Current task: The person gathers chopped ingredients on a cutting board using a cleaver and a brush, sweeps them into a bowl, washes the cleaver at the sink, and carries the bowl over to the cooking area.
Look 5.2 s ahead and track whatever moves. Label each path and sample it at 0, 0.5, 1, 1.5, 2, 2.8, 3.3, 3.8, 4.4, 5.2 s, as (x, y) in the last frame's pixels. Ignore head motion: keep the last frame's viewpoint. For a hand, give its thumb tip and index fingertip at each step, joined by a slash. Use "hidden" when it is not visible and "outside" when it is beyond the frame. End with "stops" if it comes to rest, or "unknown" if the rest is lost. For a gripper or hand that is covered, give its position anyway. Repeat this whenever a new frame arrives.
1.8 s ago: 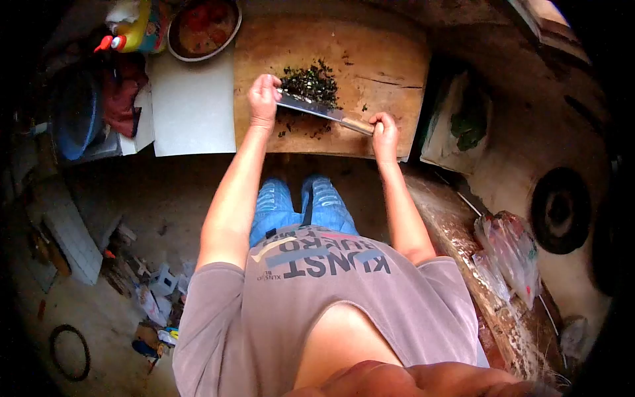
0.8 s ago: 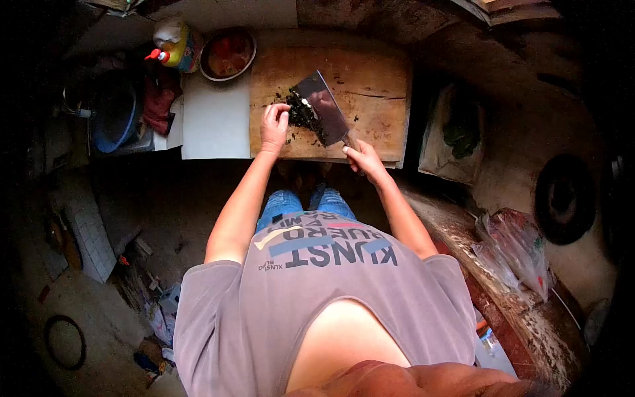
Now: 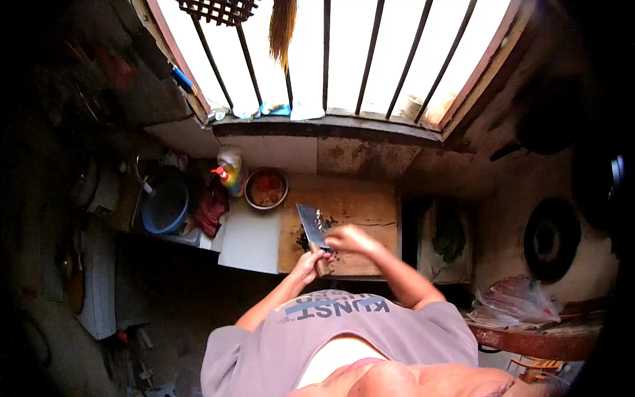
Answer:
steel cleaver with wooden handle: (314, 234) (304, 227) (299, 228) (305, 229) (311, 229) (313, 230) (306, 240) (305, 236) (314, 246) (282, 255)
straw hand brush: (283, 25) (285, 18) (279, 13) (344, 117) (385, 208) (337, 236) (330, 237) (323, 244) (314, 247) (324, 252)
left hand: (322, 251)/(326, 254) (307, 255)/(304, 257) (300, 256)/(298, 259) unknown
right hand: (326, 238)/(326, 234) outside outside unknown

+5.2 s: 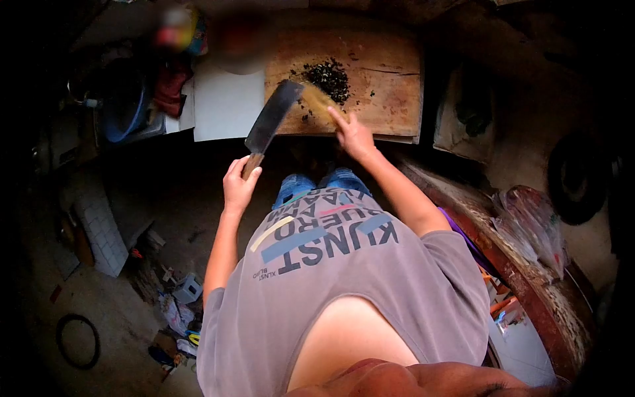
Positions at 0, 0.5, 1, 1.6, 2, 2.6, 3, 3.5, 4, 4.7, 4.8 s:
steel cleaver with wooden handle: (270, 122) (261, 115) (287, 105) (290, 100) (281, 100) (281, 98) (289, 97) (295, 94) (313, 90) (331, 86) (332, 84)
straw hand brush: (328, 109) (345, 126) (361, 118) (354, 113) (371, 89) (389, 75) (389, 75) (385, 70) stops
left hand: (259, 169)/(251, 156) (262, 156)/(264, 155) (282, 145)/(286, 150) (286, 140)/(289, 144) (278, 138)/(282, 142) (279, 135)/(283, 138) (290, 137)/(292, 135) (308, 140)/(298, 128) (295, 132)/(287, 119) (299, 74)/(302, 73) (302, 74)/(304, 72)
right hand: (341, 133)/(329, 110) (359, 128)/(337, 117) (378, 142)/(371, 120) (352, 125)/(361, 110) (366, 92)/(373, 76) (387, 85)/(394, 64) (388, 84)/(393, 64) (294, 124)/(299, 109) (325, 120)/(327, 104) (360, 89)/(356, 82) (360, 88)/(356, 81)

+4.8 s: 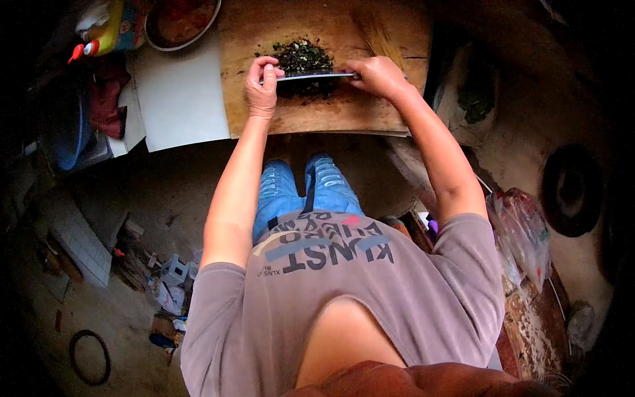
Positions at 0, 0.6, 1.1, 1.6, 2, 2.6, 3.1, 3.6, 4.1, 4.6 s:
steel cleaver with wooden handle: (314, 76) (314, 75) (319, 81) (317, 72) (319, 92) (330, 93) (329, 93) (322, 90) (325, 67) (318, 44)
straw hand brush: (382, 48) (382, 48) (382, 48) (382, 48) (382, 48) (399, 63) (418, 53) (416, 28) stops
left hand: (271, 65)/(274, 61) (254, 57)/(262, 51) (254, 62)/(265, 62) (257, 63)/(268, 57) (259, 73)/(270, 68) (263, 73)/(275, 70) (264, 76)/(275, 72) (265, 72)/(276, 69) (263, 56)/(274, 53) (254, 45)/(263, 41)
right hand: (352, 80)/(348, 69) (370, 72)/(380, 80) (371, 75)/(376, 82) (370, 60)/(376, 68) (370, 109)/(379, 95) (404, 88)/(412, 68) (405, 75)/(425, 56) (375, 91)/(377, 95) (377, 60)/(381, 69) (377, 29)/(386, 41)

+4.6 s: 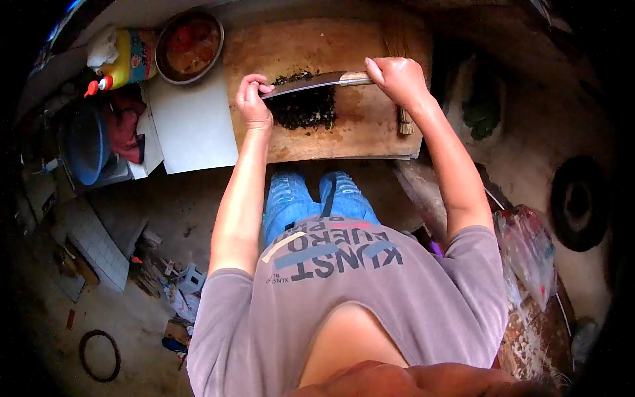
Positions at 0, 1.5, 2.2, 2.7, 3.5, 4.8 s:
steel cleaver with wooden handle: (314, 81) (320, 85) (320, 83) (318, 94) (318, 130) (320, 137)
left hand: (255, 83)/(263, 79) (264, 82)/(272, 80) (263, 82)/(273, 80) (262, 80)/(272, 78) (261, 112)/(270, 111) (273, 124)/(280, 121)
right hand: (368, 63)/(378, 73) (371, 70)/(378, 79) (371, 65)/(377, 74) (373, 82)/(379, 93) (370, 122)/(377, 129) (372, 124)/(378, 132)

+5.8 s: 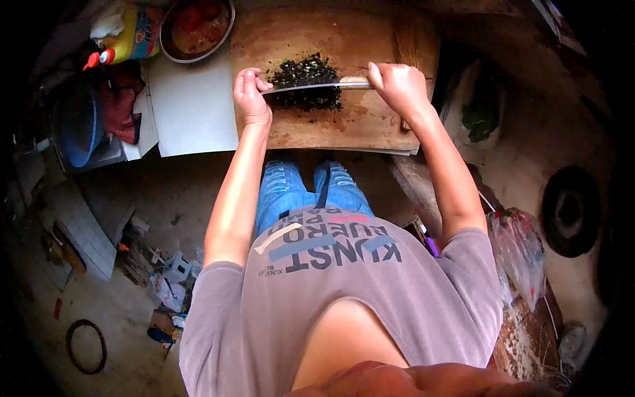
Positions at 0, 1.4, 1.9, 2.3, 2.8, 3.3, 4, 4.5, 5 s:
steel cleaver with wooden handle: (312, 84) (319, 108) (319, 96) (313, 104) (293, 111) (317, 107) (326, 100) (318, 110) (310, 113)
left hand: (250, 72)/(259, 72) (263, 86)/(272, 87) (259, 77)/(268, 78) (266, 73)/(275, 76) (278, 57)/(284, 57) (292, 46)/(300, 54) (297, 38)/(304, 45) (298, 45)/(305, 54) (293, 50)/(299, 59)
right hand: (372, 67)/(382, 78) (366, 122)/(369, 113) (369, 105)/(373, 97) (360, 126)/(366, 117) (314, 151)/(325, 147) (344, 142)/(353, 137) (355, 141)/(364, 135) (340, 150)/(351, 142) (331, 150)/(341, 144)

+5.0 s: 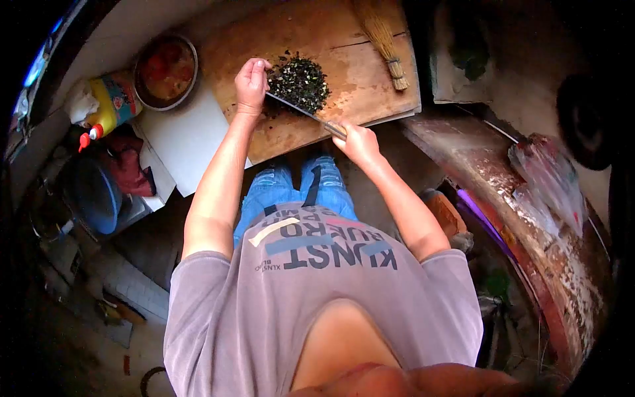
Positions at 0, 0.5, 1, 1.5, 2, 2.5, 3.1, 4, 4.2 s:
steel cleaver with wooden handle: (301, 110) (319, 122) (304, 92) (295, 89) (294, 86) (303, 89) (297, 75) (296, 89) (310, 91)
left hand: (259, 59)/(269, 65) (269, 108)/(280, 110) (243, 101)/(255, 99) (231, 105)/(242, 102) (235, 99)/(246, 97) (244, 96)/(254, 95) (241, 90)/(252, 88) (241, 102)/(242, 100) (252, 97)/(254, 95)
right hand: (335, 136)/(343, 127) (368, 127)/(366, 114) (356, 76)/(355, 68) (351, 68)/(351, 62) (345, 66)/(346, 58) (351, 74)/(351, 63) (345, 57)/(338, 42) (340, 43)/(345, 41) (356, 48)/(360, 53)

